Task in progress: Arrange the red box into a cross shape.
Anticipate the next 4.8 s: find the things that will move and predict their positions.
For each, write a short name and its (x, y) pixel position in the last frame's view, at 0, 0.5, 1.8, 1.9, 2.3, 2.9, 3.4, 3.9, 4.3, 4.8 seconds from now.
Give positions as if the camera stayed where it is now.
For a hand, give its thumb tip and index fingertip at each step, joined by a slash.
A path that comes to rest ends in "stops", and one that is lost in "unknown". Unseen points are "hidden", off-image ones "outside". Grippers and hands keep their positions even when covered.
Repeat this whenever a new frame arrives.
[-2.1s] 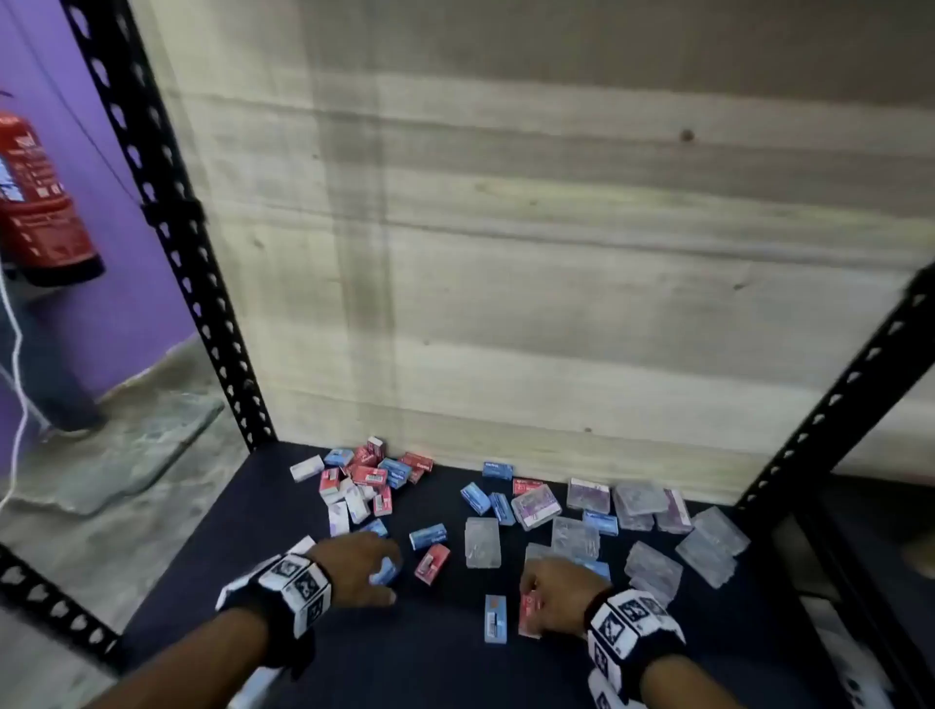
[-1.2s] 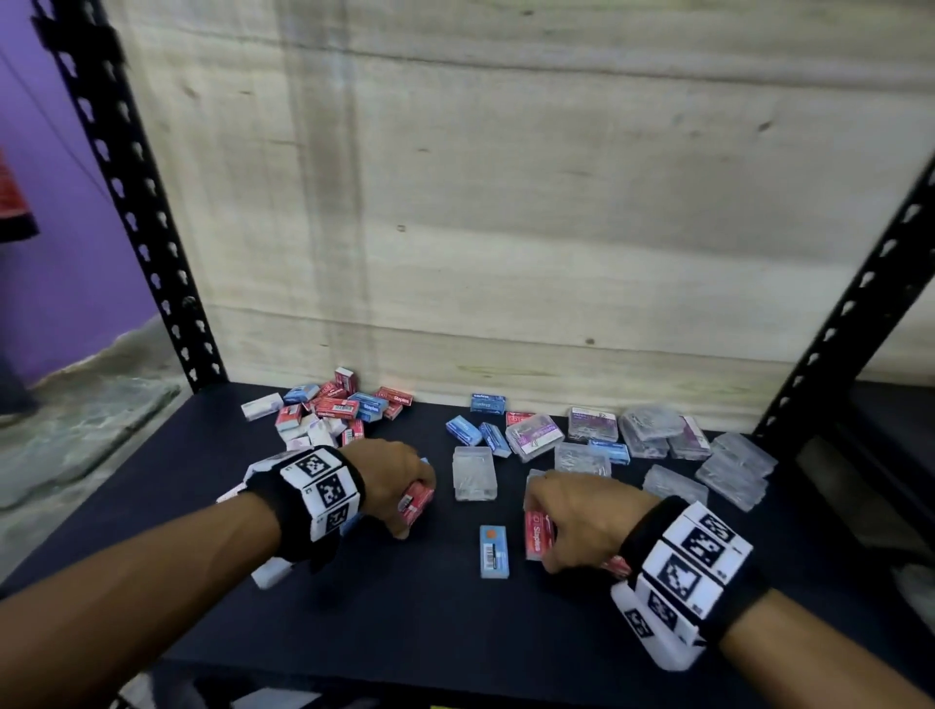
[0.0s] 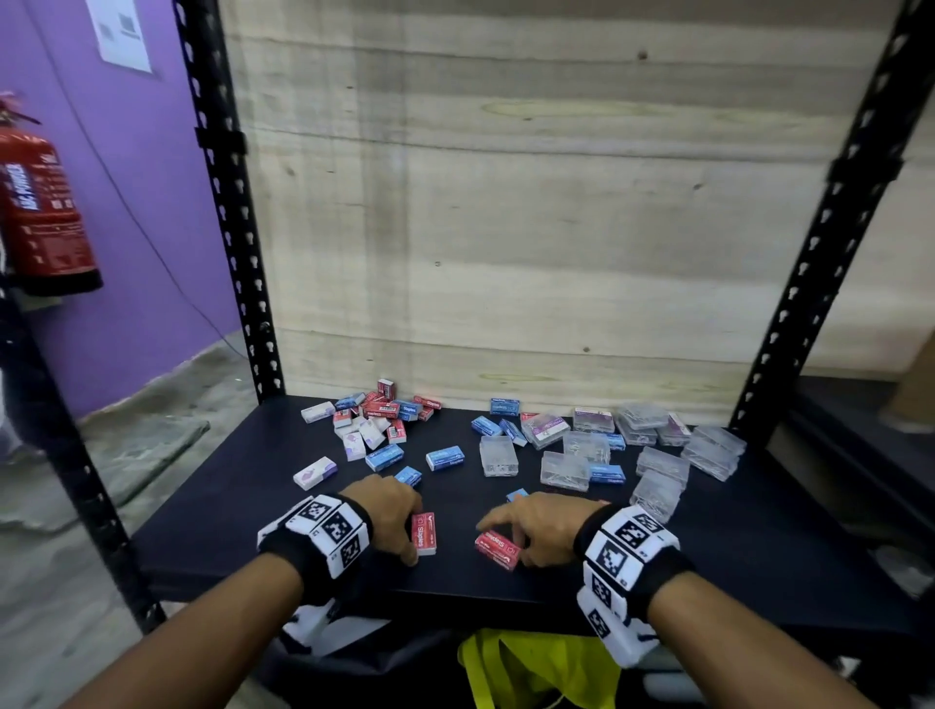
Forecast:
red staples box: (424, 532) (454, 531) (458, 520) stops
red staples box: (497, 550) (477, 532) (481, 522) stops
red staples box: (623, 515) (623, 515) (615, 516) (612, 515) (582, 525) (527, 528) (541, 529) (521, 529) (510, 527) (519, 531)
red staples box: (381, 408) (381, 408) (381, 408) (383, 408) (384, 411) (415, 458) (419, 522) (420, 520) (427, 522) (432, 525)
left hand: (419, 561)/(418, 517) (451, 557)/(454, 506) (377, 417)/(388, 388) (376, 418)/(392, 394) (382, 422)/(392, 402) (413, 447)/(428, 449) (421, 517)/(429, 509) (417, 532)/(428, 511) (427, 531)/(436, 510) (431, 536)/(439, 515)
right hand: (529, 550)/(482, 520) (483, 555)/(478, 514) (609, 526)/(598, 503) (602, 521)/(591, 498) (563, 520)/(560, 506) (507, 516)/(498, 507) (550, 539)/(540, 508) (520, 535)/(522, 515) (507, 534)/(510, 516) (516, 536)/(516, 517)

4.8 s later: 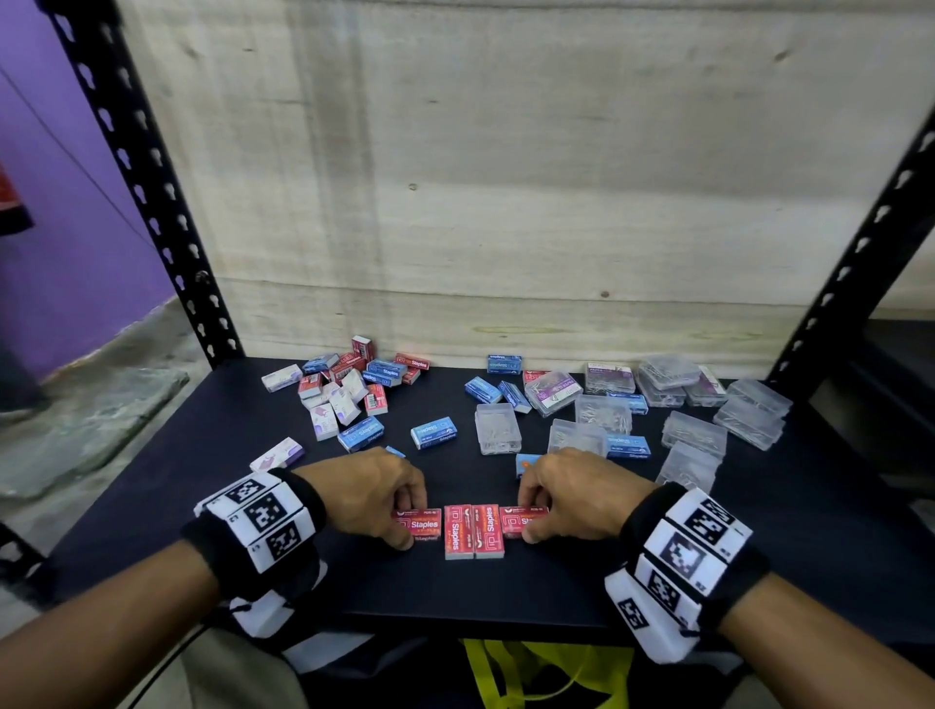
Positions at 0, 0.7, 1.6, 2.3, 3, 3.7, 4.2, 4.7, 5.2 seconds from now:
red staples box: (310, 386) (310, 386) (309, 374) (410, 441) (430, 478) (438, 491) (446, 493) stops
red staples box: (412, 361) (412, 361) (408, 357) (478, 444) (472, 474) (483, 490) (490, 494) stops
left hand: (417, 541)/(426, 511) (380, 444)/(374, 434) (320, 383)/(310, 382) (404, 423)/(403, 429) (420, 491)/(424, 466) (423, 494)/(432, 479) (434, 495)/(438, 485) (441, 512)/(451, 463) (429, 536)/(463, 500)
right hand: (520, 537)/(520, 509) (481, 470)/(487, 452) (425, 366)/(427, 353) (494, 449)/(497, 437) (463, 497)/(485, 477) (489, 494)/(489, 485) (496, 498)/(493, 488) (496, 512)/(484, 466) (506, 530)/(478, 491)

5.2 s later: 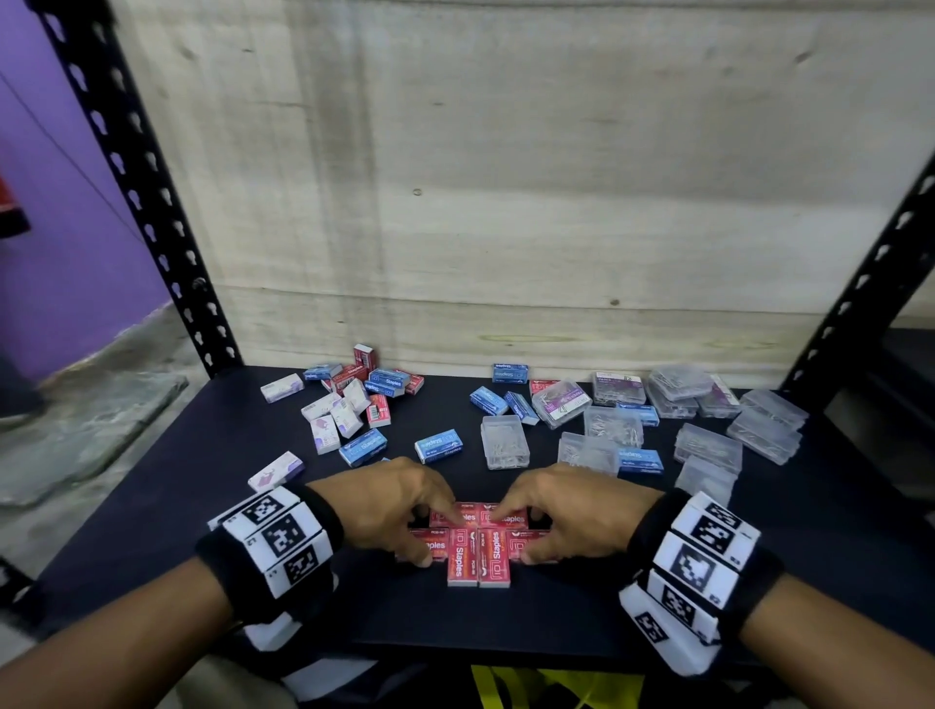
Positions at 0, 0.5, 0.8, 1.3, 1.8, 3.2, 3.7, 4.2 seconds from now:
red staples box: (354, 373) (354, 373) (354, 373) (355, 374) (357, 375) (447, 512) stops
red staples box: (413, 384) (413, 384) (413, 384) (413, 384) (414, 380) (504, 516) stops
left hand: (435, 557)/(471, 518) (434, 557)/(472, 522) (433, 558)/(467, 515) (373, 406)/(370, 390) (350, 382)/(348, 376) (468, 533)/(453, 488) (449, 551)/(482, 451) (451, 541)/(466, 493)
right hand: (516, 551)/(485, 509) (512, 562)/(486, 515) (512, 562)/(490, 513) (477, 419)/(478, 405) (412, 394)/(416, 371) (507, 533)/(499, 494) (505, 529)/(499, 501) (509, 531)/(502, 501)

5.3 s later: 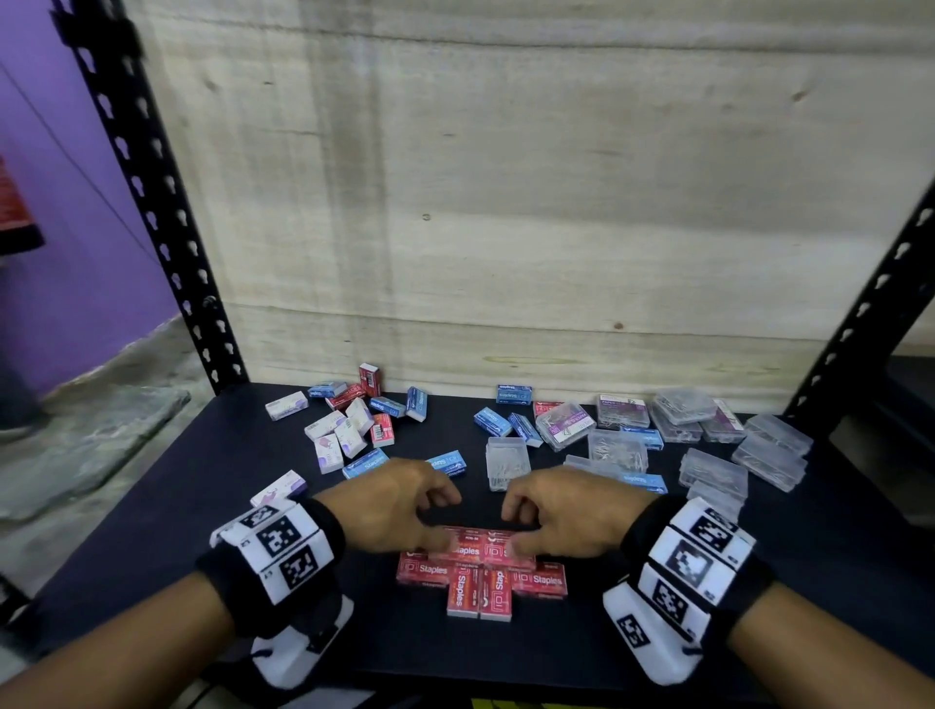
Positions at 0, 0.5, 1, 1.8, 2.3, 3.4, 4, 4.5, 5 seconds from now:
red staples box: (381, 430) (381, 430) (382, 429) (461, 546) (462, 544) (406, 540) (410, 561) stops
red staples box: (546, 408) (535, 404) (538, 409) (516, 528) (510, 545) (549, 540) (552, 572) stops
left hand: (459, 541)/(464, 497) (377, 440)/(376, 419) (391, 446)/(378, 420) (461, 574)/(480, 521) (467, 570)/(488, 519) (426, 581)/(409, 525) (413, 606)/(424, 541) (413, 605)/(426, 539) (414, 606)/(438, 531)
right hand: (502, 549)/(500, 517) (535, 405)/(544, 405) (543, 419)/(554, 409) (511, 548)/(512, 525) (484, 564)/(515, 519) (538, 577)/(529, 510) (548, 611)/(534, 538) (544, 609)/(529, 538) (546, 609)/(520, 536)

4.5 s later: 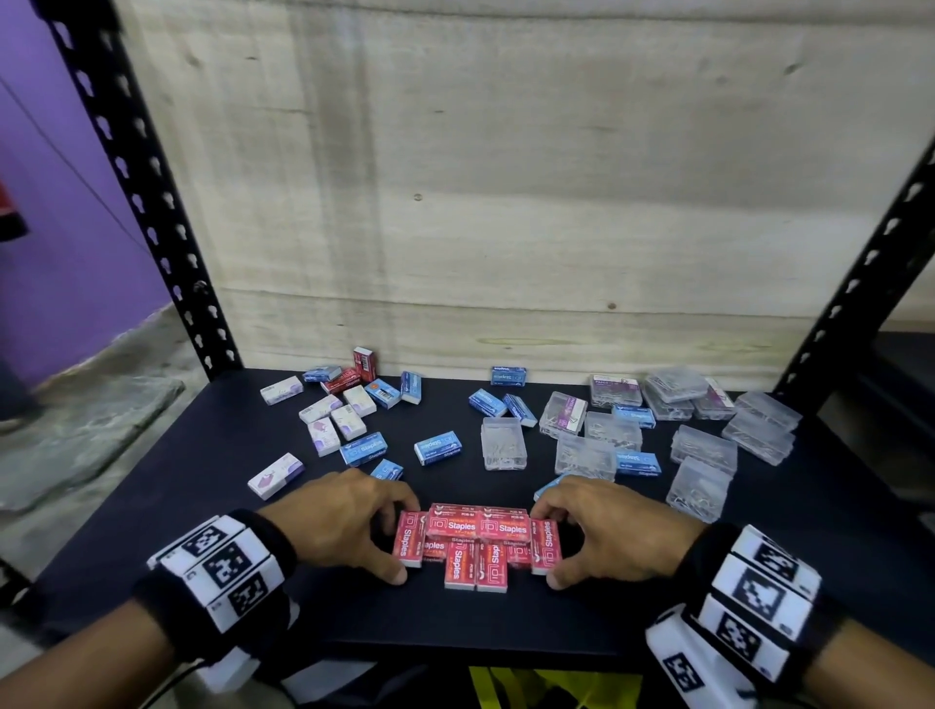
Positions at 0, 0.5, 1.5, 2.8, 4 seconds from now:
red staples box: (340, 380) (340, 380) (340, 380) (341, 372) (455, 516)
red staples box: (364, 363) (364, 363) (364, 363) (412, 361) (514, 524)
left hand: (411, 578)/(423, 516) (412, 579)/(435, 509) (361, 441)/(355, 424) (339, 377)/(345, 367) (472, 539)/(437, 496)
right hand: (539, 580)/(524, 514) (540, 580)/(516, 512) (463, 455)/(460, 425) (408, 381)/(405, 350) (514, 562)/(495, 497)

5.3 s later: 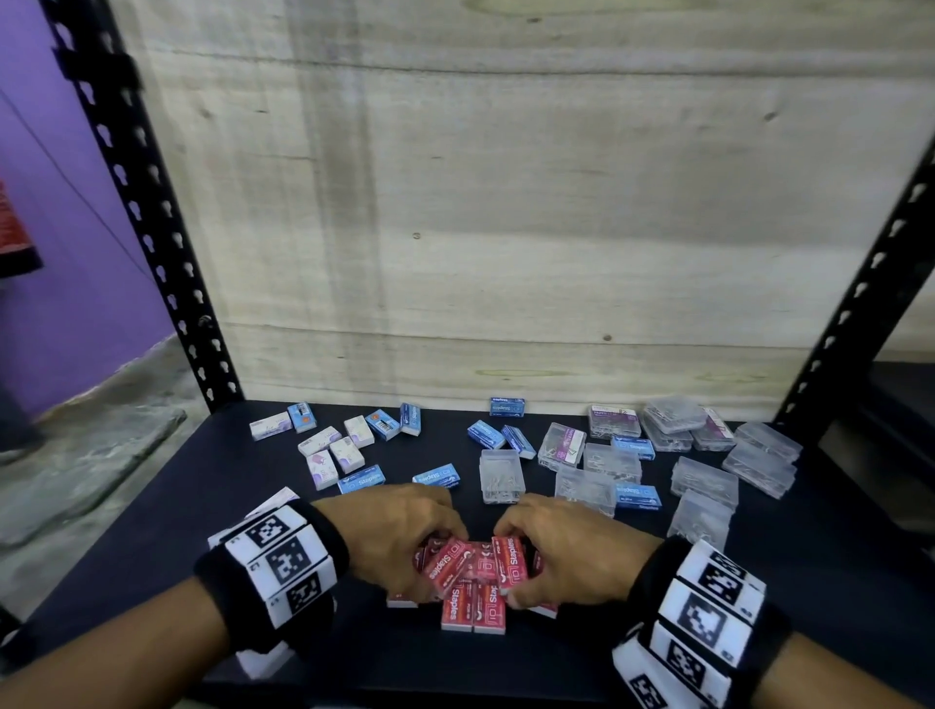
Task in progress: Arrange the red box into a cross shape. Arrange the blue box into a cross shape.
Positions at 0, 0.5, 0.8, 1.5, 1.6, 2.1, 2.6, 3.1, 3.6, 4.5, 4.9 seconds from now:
red staples box: (510, 563) (489, 562) stops
blue staples box: (411, 420) (411, 420) (411, 420) (411, 420) (411, 420) (408, 418) (434, 430) (487, 443) (552, 473) (732, 622) (732, 624)
blue staples box: (435, 477) (435, 477) (435, 477) (435, 477) (435, 477) (435, 477) (435, 477) (435, 477) (439, 477) (673, 622) (672, 618)
small white box: (359, 431) (359, 431) (359, 431) (359, 431) (359, 431) (358, 430) (365, 428) (388, 461) (396, 464) (414, 472) (414, 472)
left hand: (445, 592)/(474, 537) (466, 593)/(465, 534) (471, 599)/(473, 527) (340, 456)/(335, 437) (332, 449)/(325, 435) (370, 443)/(362, 416) (375, 446)/(376, 412) (397, 478)/(406, 445) (431, 487)/(449, 466) (650, 598)/(688, 582) (682, 656)/(646, 581)
right hand: (500, 598)/(493, 536) (479, 599)/(479, 534) (472, 599)/(473, 532) (419, 451)/(426, 428) (412, 444)/(416, 420) (409, 435)/(406, 407) (438, 449)/(428, 413) (490, 466)/(478, 424) (555, 497)/(538, 446) (745, 665)/(703, 578) (754, 670)/(713, 587)

